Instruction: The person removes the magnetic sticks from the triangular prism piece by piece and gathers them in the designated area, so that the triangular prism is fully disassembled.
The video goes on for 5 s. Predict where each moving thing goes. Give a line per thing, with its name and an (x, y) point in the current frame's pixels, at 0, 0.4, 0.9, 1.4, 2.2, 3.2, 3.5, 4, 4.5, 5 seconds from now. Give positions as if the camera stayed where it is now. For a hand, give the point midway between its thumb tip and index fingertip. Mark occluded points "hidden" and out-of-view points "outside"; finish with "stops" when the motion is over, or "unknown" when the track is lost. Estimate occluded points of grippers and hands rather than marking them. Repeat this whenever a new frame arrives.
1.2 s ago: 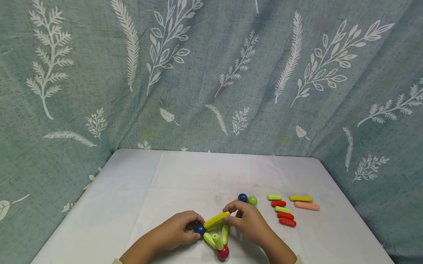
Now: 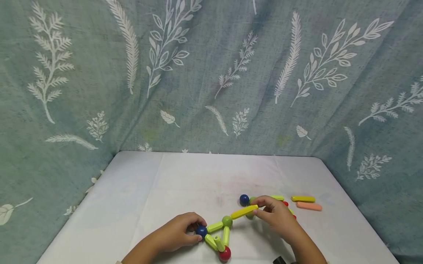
long yellow magnetic stick: (245, 211) (256, 211) (274, 207) (297, 202) (314, 211) stops
green magnetic ball: (227, 221) (227, 221) (227, 221) (227, 221) (227, 221) (226, 219) (221, 215) (217, 213) stops
red magnetic ball: (225, 254) (225, 254) (225, 254) (225, 254) (225, 254) (226, 251) (229, 244) (231, 238) stops
short lime magnetic stick: (226, 235) (226, 235) (226, 235) (226, 235) (226, 235) (226, 233) (225, 226) (222, 223) stops
short lime magnetic stick: (219, 243) (219, 243) (219, 243) (219, 243) (219, 243) (221, 242) (223, 237) (224, 234) stops
right hand: (243, 207) (255, 206) (272, 203) (295, 199) (313, 209) (288, 199) (254, 209) (219, 236) (216, 239) (216, 239)

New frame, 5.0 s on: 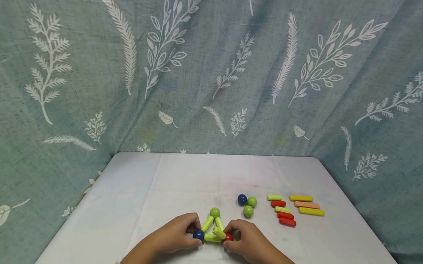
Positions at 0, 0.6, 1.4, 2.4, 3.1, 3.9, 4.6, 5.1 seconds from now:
red magnetic ball: (229, 238) (230, 236) (233, 232) (234, 233) (237, 232) (236, 231) (245, 220) (262, 208)
right hand: (214, 239) (216, 238) (219, 234) (219, 234) (221, 235) (220, 233) (231, 220) (250, 206)

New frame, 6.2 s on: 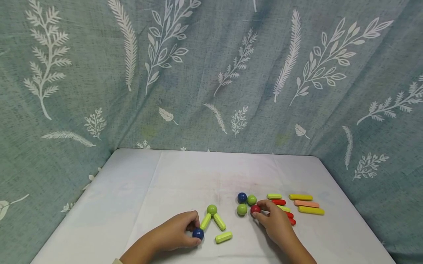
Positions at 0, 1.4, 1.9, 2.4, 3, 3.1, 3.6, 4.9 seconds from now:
short lime magnetic stick: hidden hidden hidden hidden (244, 240) (250, 235) (278, 225) (290, 226)
right hand: (246, 209) outside outside outside (236, 241) (243, 237) (270, 227) (281, 226)

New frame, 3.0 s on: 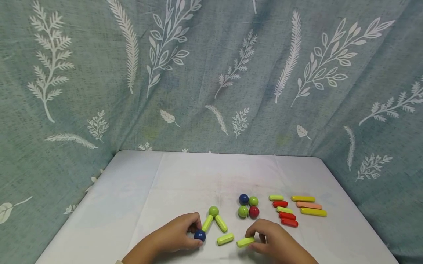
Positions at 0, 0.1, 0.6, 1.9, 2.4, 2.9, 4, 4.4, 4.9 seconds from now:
short lime magnetic stick: (246, 242) (252, 237) (280, 227) (293, 228) stops
short lime magnetic stick: (225, 239) (225, 239) (225, 239) (225, 239) (225, 239) (225, 239) (225, 240) (227, 238) (241, 239)
right hand: (238, 242) (245, 238) (272, 229) (283, 228) (262, 226) (225, 233) (221, 237) (224, 237) (239, 237)

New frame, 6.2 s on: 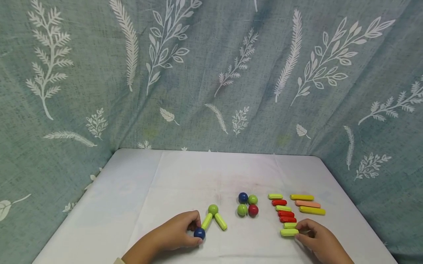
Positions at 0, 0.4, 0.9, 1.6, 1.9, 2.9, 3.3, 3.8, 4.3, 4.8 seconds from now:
short lime magnetic stick: (221, 221) (221, 221) (221, 221) (221, 221) (221, 221) (220, 220) (220, 221) (219, 225) (220, 226) (224, 231)
right hand: (285, 232) (289, 231) (289, 232) (264, 219) (232, 225) (213, 225) (214, 225) (214, 229) (215, 228) (220, 232)

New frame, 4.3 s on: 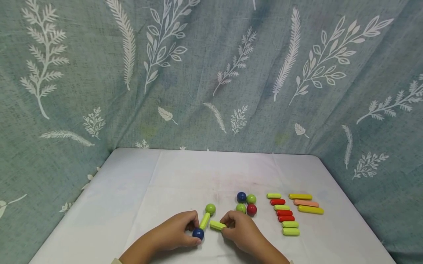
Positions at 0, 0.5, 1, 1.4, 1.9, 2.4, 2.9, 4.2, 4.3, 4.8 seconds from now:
green magnetic ball: (210, 209) (210, 209) (210, 209) (210, 209) (210, 209) (210, 209) (210, 209) (210, 209) (212, 210) (222, 223)
short lime magnetic stick: (218, 226) (223, 231) (236, 232) (251, 228) (269, 227) (282, 229) (289, 230) (290, 238) stops
right hand: (213, 228) (218, 232) (233, 233) (246, 229) (264, 227) (276, 228) (283, 229) (286, 233) (285, 229) (254, 231)

